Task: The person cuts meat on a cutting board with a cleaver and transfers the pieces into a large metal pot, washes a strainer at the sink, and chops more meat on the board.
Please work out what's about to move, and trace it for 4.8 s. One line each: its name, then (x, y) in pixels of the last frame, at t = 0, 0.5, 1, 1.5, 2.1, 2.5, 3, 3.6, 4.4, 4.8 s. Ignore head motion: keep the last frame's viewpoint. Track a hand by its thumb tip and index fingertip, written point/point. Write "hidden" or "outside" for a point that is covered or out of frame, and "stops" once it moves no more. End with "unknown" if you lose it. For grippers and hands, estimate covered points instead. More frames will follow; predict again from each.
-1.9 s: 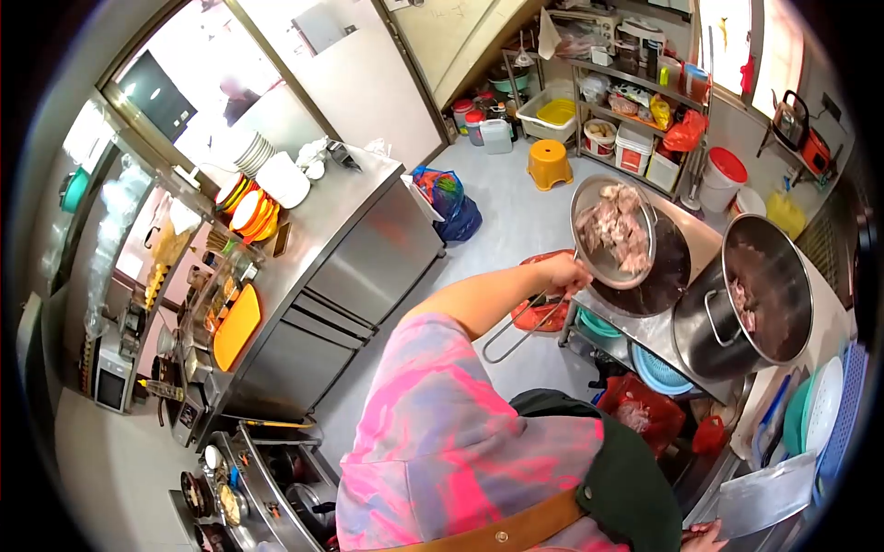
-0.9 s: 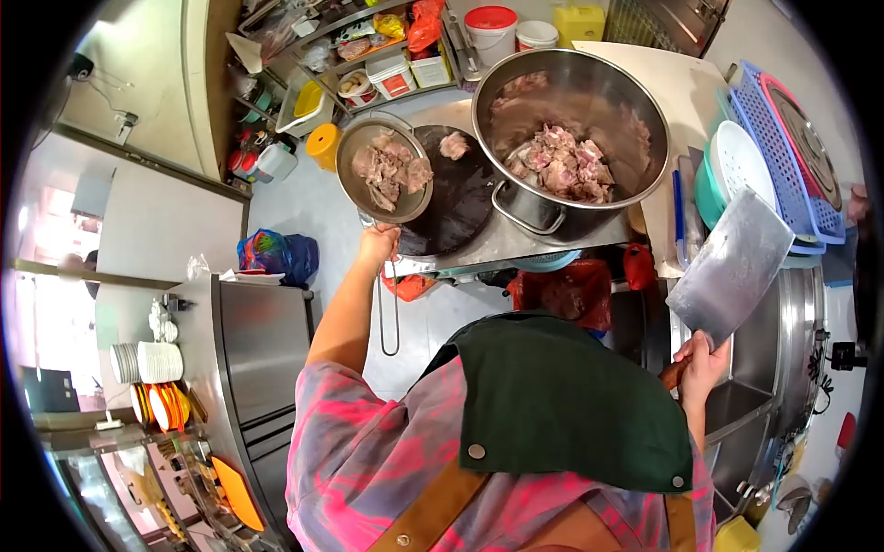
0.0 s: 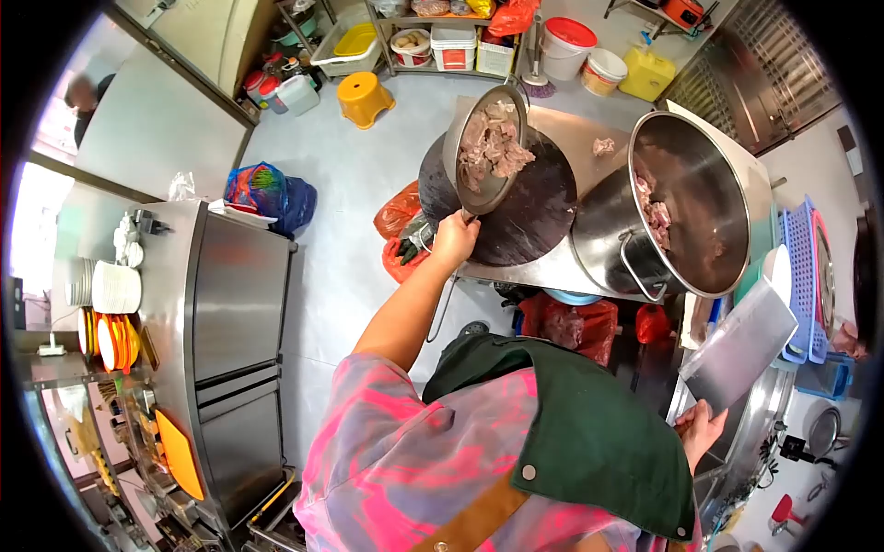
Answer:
metal mesh strainer: (492, 149) (501, 140) (522, 140) (528, 136) (484, 127) (413, 135) (333, 125) (827, 434) outside (672, 540)
cleaver with wooden handle: (738, 348) (720, 347) (715, 354) (721, 366) (710, 292) (543, 180) (526, 157) (540, 153) stops
left hand: (478, 221)/(476, 214) (481, 214)/(480, 212) (484, 209)/(479, 210) (473, 200)/(467, 199) (451, 195)/(445, 191) (422, 201)/(419, 208) (413, 201)/(416, 206) (741, 421)/(731, 422) (701, 545)/(694, 539) outside
right hand: (703, 400)/(716, 388) (685, 399)/(694, 391) (680, 407)/(689, 397) (684, 414)/(692, 407) (691, 384)/(694, 382) (554, 248)/(567, 215) (535, 224)/(532, 191) (656, 443)/(658, 420) outside outside

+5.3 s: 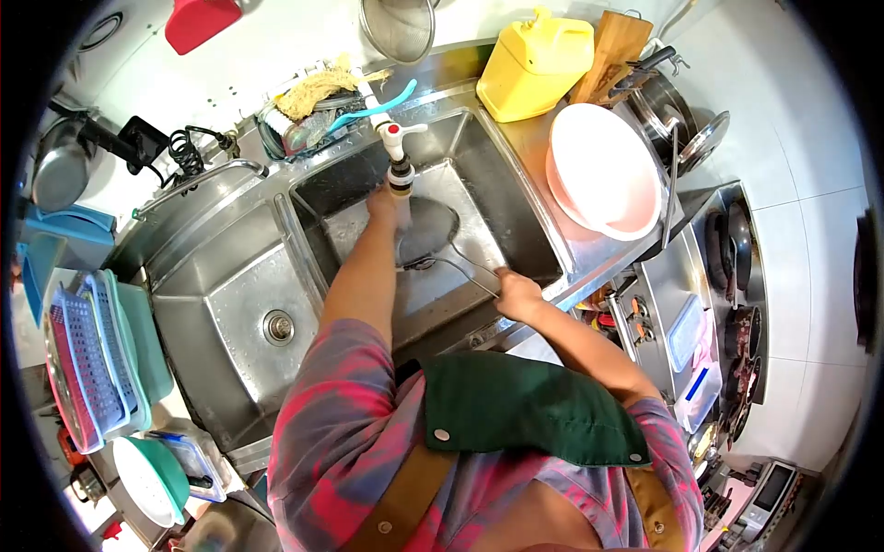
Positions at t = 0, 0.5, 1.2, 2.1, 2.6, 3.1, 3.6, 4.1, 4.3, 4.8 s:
metal mesh strainer: (423, 229) (325, 226) (478, 280) hidden outside stops
white faucet handle: (403, 131) (403, 131) (386, 135) (388, 132) (388, 132) (388, 132) (388, 132) hidden hidden hidden
left hand: (400, 194)/(394, 194) (383, 152)/(376, 136) (404, 160)/(408, 155) (376, 347)/(373, 337) (405, 370)/(392, 355) (377, 475)/(362, 468) outside outside outside outside
right hand: (504, 298)/(499, 277) (469, 299)/(464, 293) (576, 387)/(577, 366) (557, 38)/(577, 49) outside (400, 366)/(386, 364) (393, 527)/(383, 527) outside outside outside

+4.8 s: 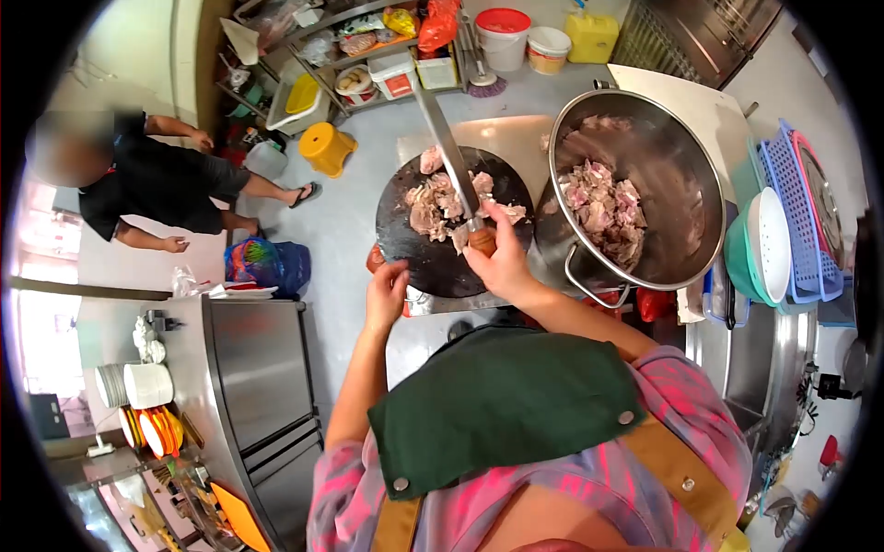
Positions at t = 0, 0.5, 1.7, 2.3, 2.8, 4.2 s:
cleaver with wooden handle: (445, 149) (702, 137) (463, 239) (424, 252) (391, 216) (417, 231)
pink meat piece: hidden hidden (416, 234) (410, 253) (409, 248) (416, 259)
left hand: (406, 274)/(404, 265) (542, 142)/(535, 130) (414, 240)/(412, 235) (415, 258)/(410, 254) (416, 253)/(411, 250) (413, 262)/(408, 255)
right hand: (466, 251)/(486, 205) (640, 261)/(685, 233) (505, 303)/(506, 283) (458, 302)/(462, 300) (415, 252)/(420, 249) (436, 276)/(445, 275)

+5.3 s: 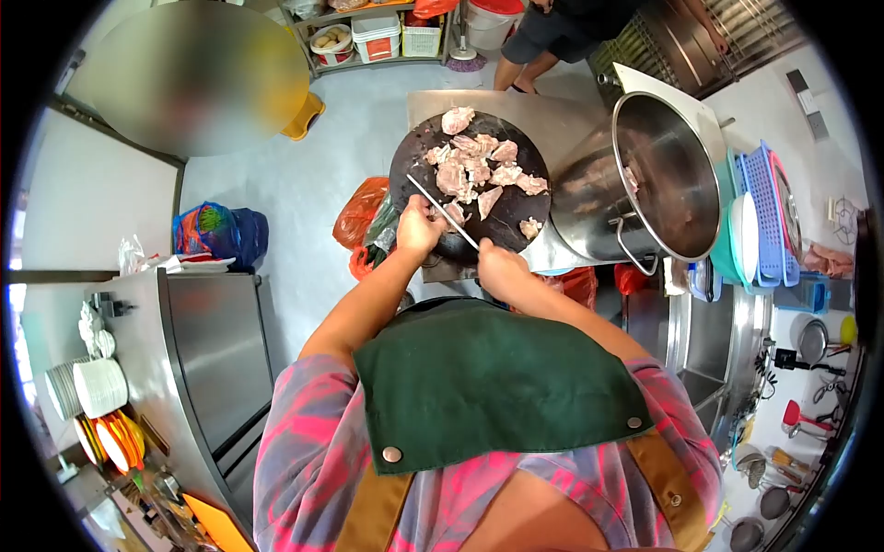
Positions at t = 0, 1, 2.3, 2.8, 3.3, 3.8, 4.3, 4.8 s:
cleaver with wooden handle: (442, 211) (696, 252) (721, 306) (626, 237) (456, 212) (410, 173) (419, 176) (418, 176)
pink meat piece: (449, 214) (475, 221) hidden hidden hidden hidden hidden hidden
pale bony meat piece: hidden hidden hidden (475, 202) (429, 210) stops
left hand: (444, 218)/(428, 210) (481, 227)/(482, 220) (529, 192)/(530, 178) (476, 216)/(470, 203) (431, 218)/(418, 211) stops
right hand: (489, 263)/(489, 257) (659, 312)/(659, 301) (684, 349)/(687, 339) (631, 304)/(633, 305) (493, 255)/(503, 254) (452, 216)/(461, 211) stops

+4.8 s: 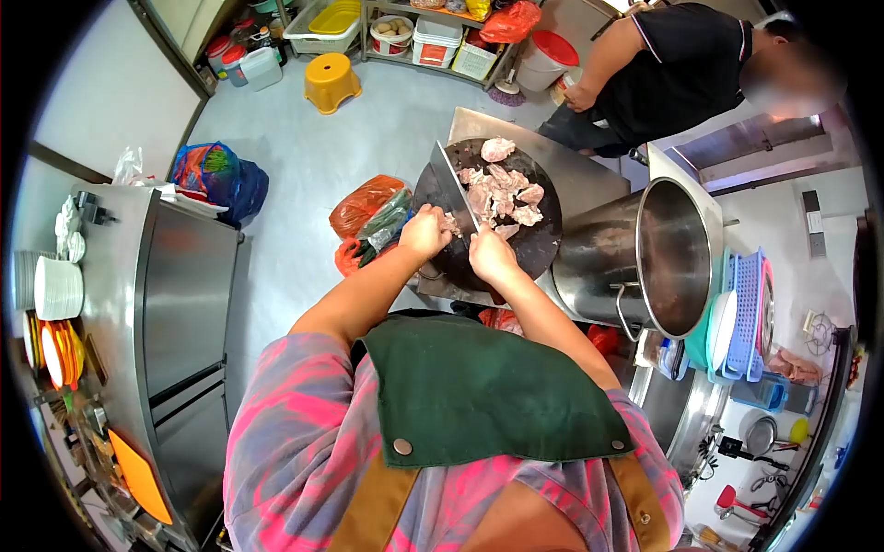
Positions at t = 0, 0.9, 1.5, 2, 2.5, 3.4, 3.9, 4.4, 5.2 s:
cleaver with wooden handle: (452, 190) (481, 186) (530, 191) (477, 243) (506, 233) (675, 367) (672, 355) (671, 358) (564, 258)
left hand: (446, 232)/(439, 223) (465, 230)/(467, 212) (463, 226)/(457, 226) (441, 234)/(429, 231) (467, 222)/(460, 198) (546, 208)/(539, 197) (627, 180)/(620, 176) (557, 178)/(559, 173) (475, 202)/(471, 184)
right hand: (474, 237)/(481, 236) (500, 240)/(500, 240) (542, 255)/(540, 262) (511, 288)/(519, 288) (523, 294)/(528, 298) (634, 400)/(640, 389) (633, 391)/(640, 377) (626, 393)/(637, 381) (569, 323)/(571, 327)

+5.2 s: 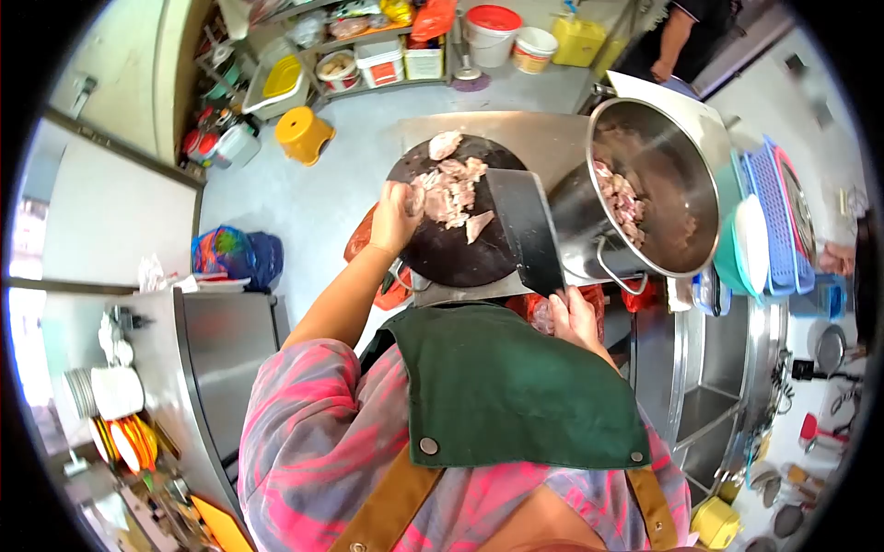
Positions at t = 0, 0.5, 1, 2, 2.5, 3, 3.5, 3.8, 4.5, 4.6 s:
cleaver with wooden handle: (525, 230) (435, 243) (408, 221) (414, 238) (420, 241) (390, 226) (403, 236) (470, 214) (665, 283) (674, 290)
pink meat chunk: (414, 201) (411, 243) (411, 249) (407, 240) (406, 240) (400, 252) (401, 224) (407, 205) hidden hidden
left hand: (424, 207)/(410, 193) (414, 254)/(414, 247) (413, 257)/(411, 250) (407, 246)/(399, 241) (407, 251)/(400, 247) (407, 250)/(401, 249) (401, 239)/(395, 245) (420, 232)/(399, 204) (444, 149)/(434, 155) (526, 122)/(514, 118)
right hand: (552, 297)/(557, 300) (481, 279)/(491, 278) (442, 242)/(453, 243) (465, 272)/(474, 270) (470, 275)/(479, 273) (440, 260)/(442, 258) (452, 267)/(457, 265) (496, 274)/(506, 278) (619, 344)/(618, 333) (625, 348)/(626, 335)

